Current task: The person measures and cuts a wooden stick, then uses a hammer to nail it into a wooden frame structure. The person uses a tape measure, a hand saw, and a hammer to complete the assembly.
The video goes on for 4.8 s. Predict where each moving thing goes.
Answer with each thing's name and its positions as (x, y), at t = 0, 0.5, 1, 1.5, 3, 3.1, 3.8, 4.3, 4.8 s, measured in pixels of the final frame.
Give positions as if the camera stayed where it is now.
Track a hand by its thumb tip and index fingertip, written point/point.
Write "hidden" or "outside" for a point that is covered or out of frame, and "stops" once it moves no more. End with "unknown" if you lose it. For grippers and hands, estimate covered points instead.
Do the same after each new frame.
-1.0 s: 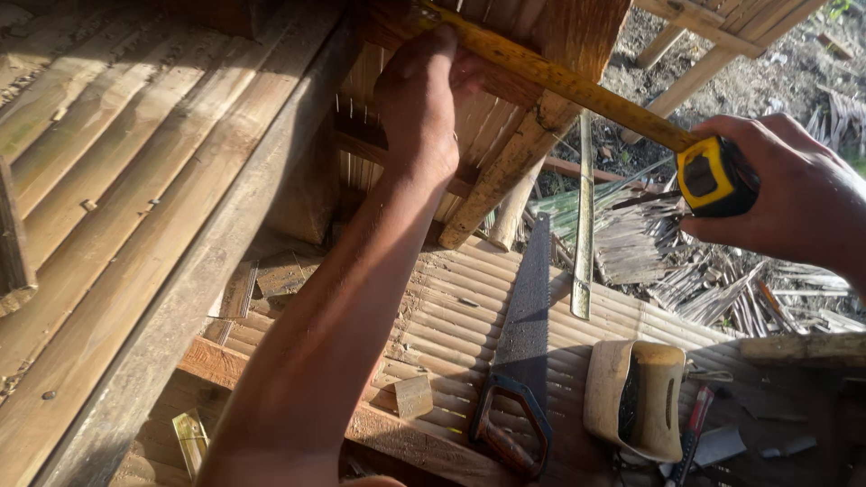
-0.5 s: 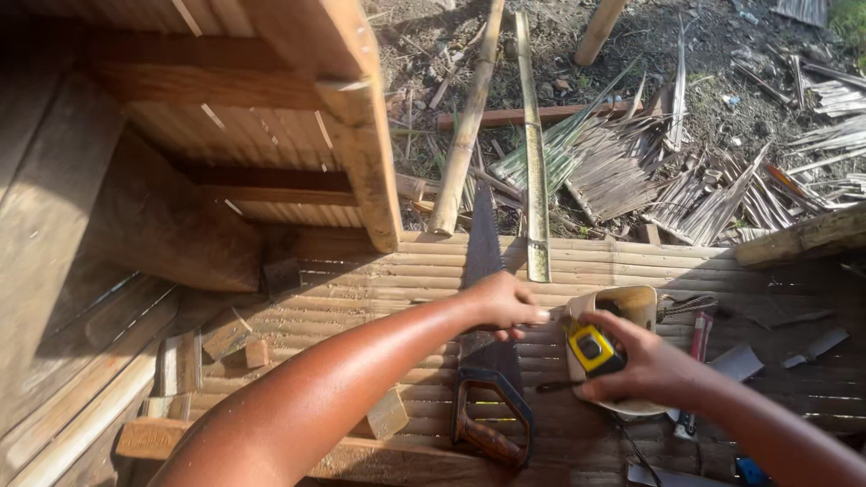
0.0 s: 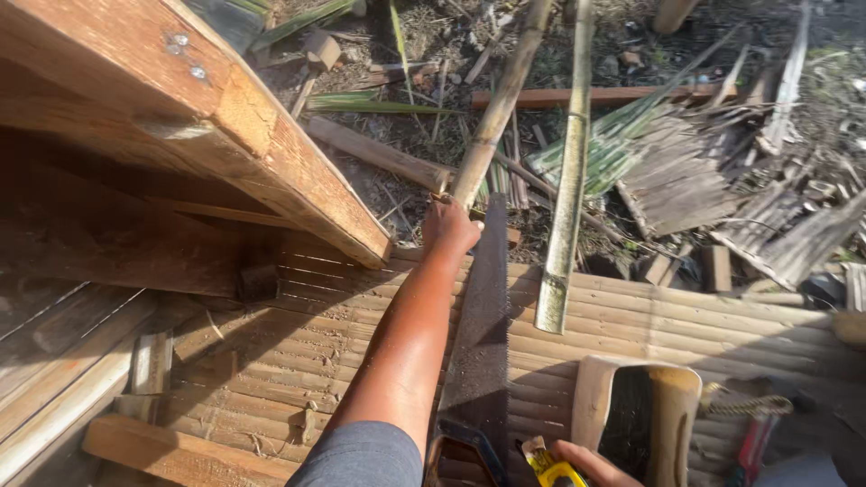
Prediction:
yellow and black tape measure: (560, 475) (469, 360) outside outside (221, 423) (224, 428) (237, 420) (298, 471) outside
round bamboo pole: (503, 97) (421, 154) (230, 358) (140, 444) (170, 396) (181, 393) (206, 376) (255, 372) (291, 342)
left hand: (472, 225)/(452, 210) (381, 330)/(372, 320) outside outside outside outside outside outside outside
right hand: outside/(550, 427) (475, 422)/(452, 336) outside outside (233, 437)/(196, 426) (231, 439)/(197, 428) (237, 438)/(200, 428) outside/(268, 461) outside

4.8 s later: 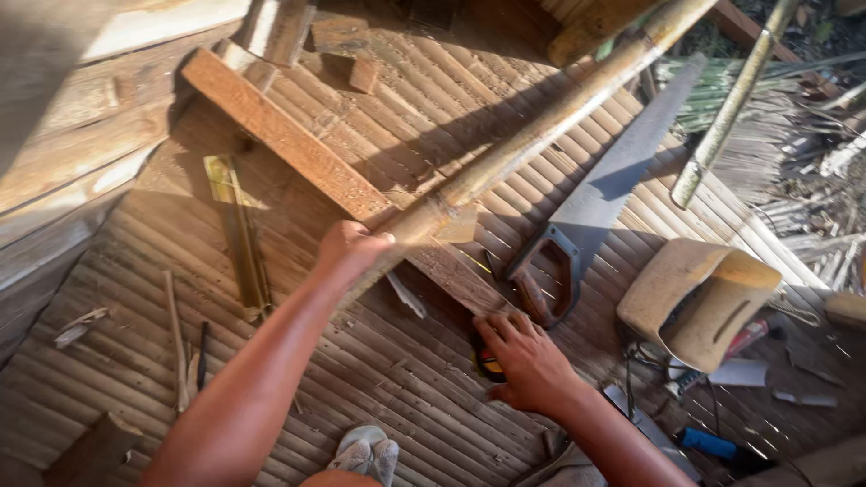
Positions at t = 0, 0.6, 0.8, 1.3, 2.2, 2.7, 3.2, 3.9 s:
round bamboo pole: (548, 124) (572, 119) (550, 128) (538, 113) (538, 112) (567, 159) (554, 118) (542, 120)
hand saw: (602, 196) (649, 248) (599, 246) (486, 310) (427, 240) (423, 242) (470, 314) (404, 217)
left hand: (392, 245)/(370, 240) (389, 236)/(364, 254) (392, 231)/(365, 271) (379, 223)/(369, 236) (383, 227)/(356, 268) (402, 234)/(364, 265) (401, 228)/(365, 271) (396, 231)/(371, 260)
right hand: (501, 362)/(496, 307) (620, 342)/(618, 335) (600, 388)/(587, 364) (539, 400)/(525, 378) (506, 362)/(494, 349) (496, 354)/(488, 347) (536, 399)/(528, 372) (500, 325)/(494, 318)

